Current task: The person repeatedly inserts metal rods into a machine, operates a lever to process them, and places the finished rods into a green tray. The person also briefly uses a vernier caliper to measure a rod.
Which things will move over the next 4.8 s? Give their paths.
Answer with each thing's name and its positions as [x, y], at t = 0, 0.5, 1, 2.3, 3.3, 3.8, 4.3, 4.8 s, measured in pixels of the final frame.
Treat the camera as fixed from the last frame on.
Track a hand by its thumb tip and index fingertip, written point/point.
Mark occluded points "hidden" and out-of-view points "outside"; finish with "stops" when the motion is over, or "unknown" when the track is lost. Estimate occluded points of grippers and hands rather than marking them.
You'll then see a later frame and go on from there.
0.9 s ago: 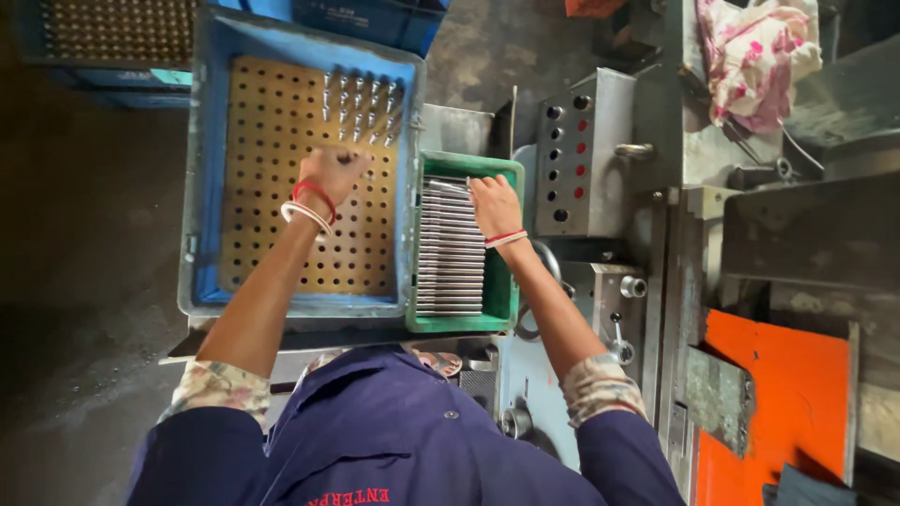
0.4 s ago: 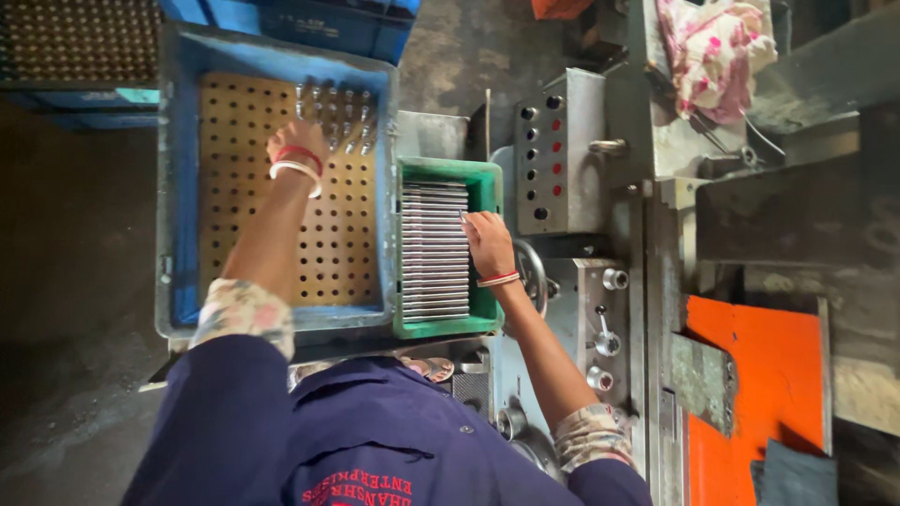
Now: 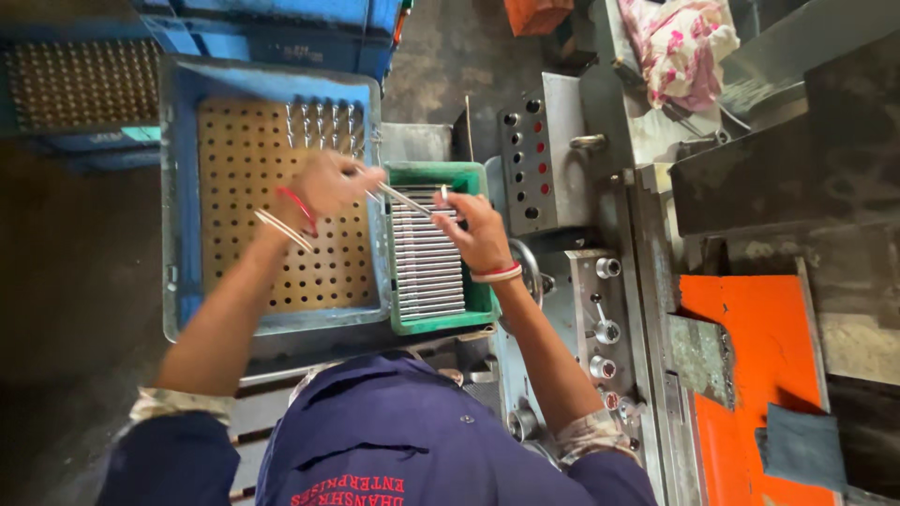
steel rod: [406, 200] [463, 252] [494, 279] hidden hidden hidden [853, 448] hidden
small metal clamp: [352, 171] [439, 234] [488, 272] [493, 276] hidden hidden hidden hidden
left hand: [380, 173]/[373, 185] [448, 212]/[453, 224] [518, 276]/[501, 271] [523, 284]/[499, 292] [467, 216]/[470, 179] [728, 275]/[726, 280] outside [845, 473]/[841, 470]
right hand: [440, 218]/[444, 205] [481, 271]/[491, 274] [510, 324]/[507, 327] [489, 331]/[501, 360] [543, 472]/[536, 496] outside outside outside

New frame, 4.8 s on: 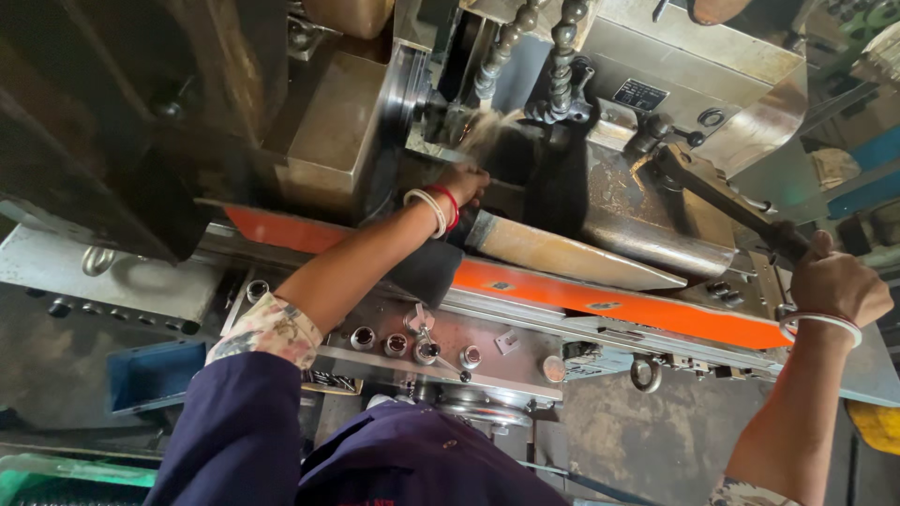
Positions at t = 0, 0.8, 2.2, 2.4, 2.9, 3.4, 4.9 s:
steel rod: hidden hidden [499, 179] [500, 177] [506, 176] hidden [493, 123]
steel rod: hidden hidden [502, 125] [504, 125] [499, 133] [468, 137] [483, 135]
small metal clamp: hidden hidden [458, 114] [460, 113] [462, 113] [447, 136] [445, 143]
long metal machine lever: [728, 200] [729, 200] [732, 208] [736, 212] [728, 215] [745, 207] [730, 214]
left hand: [494, 172]/[493, 172] [494, 183]/[493, 181] [490, 96]/[494, 110] [486, 91]/[494, 111] [474, 98]/[484, 107] [466, 120]/[473, 125] [460, 107]/[460, 102]
right hand: [824, 234]/[828, 279] [827, 239]/[824, 272] [831, 258]/[831, 289] [834, 261]/[832, 291] [820, 274]/[817, 309] [841, 244]/[830, 264] [820, 271]/[825, 316]

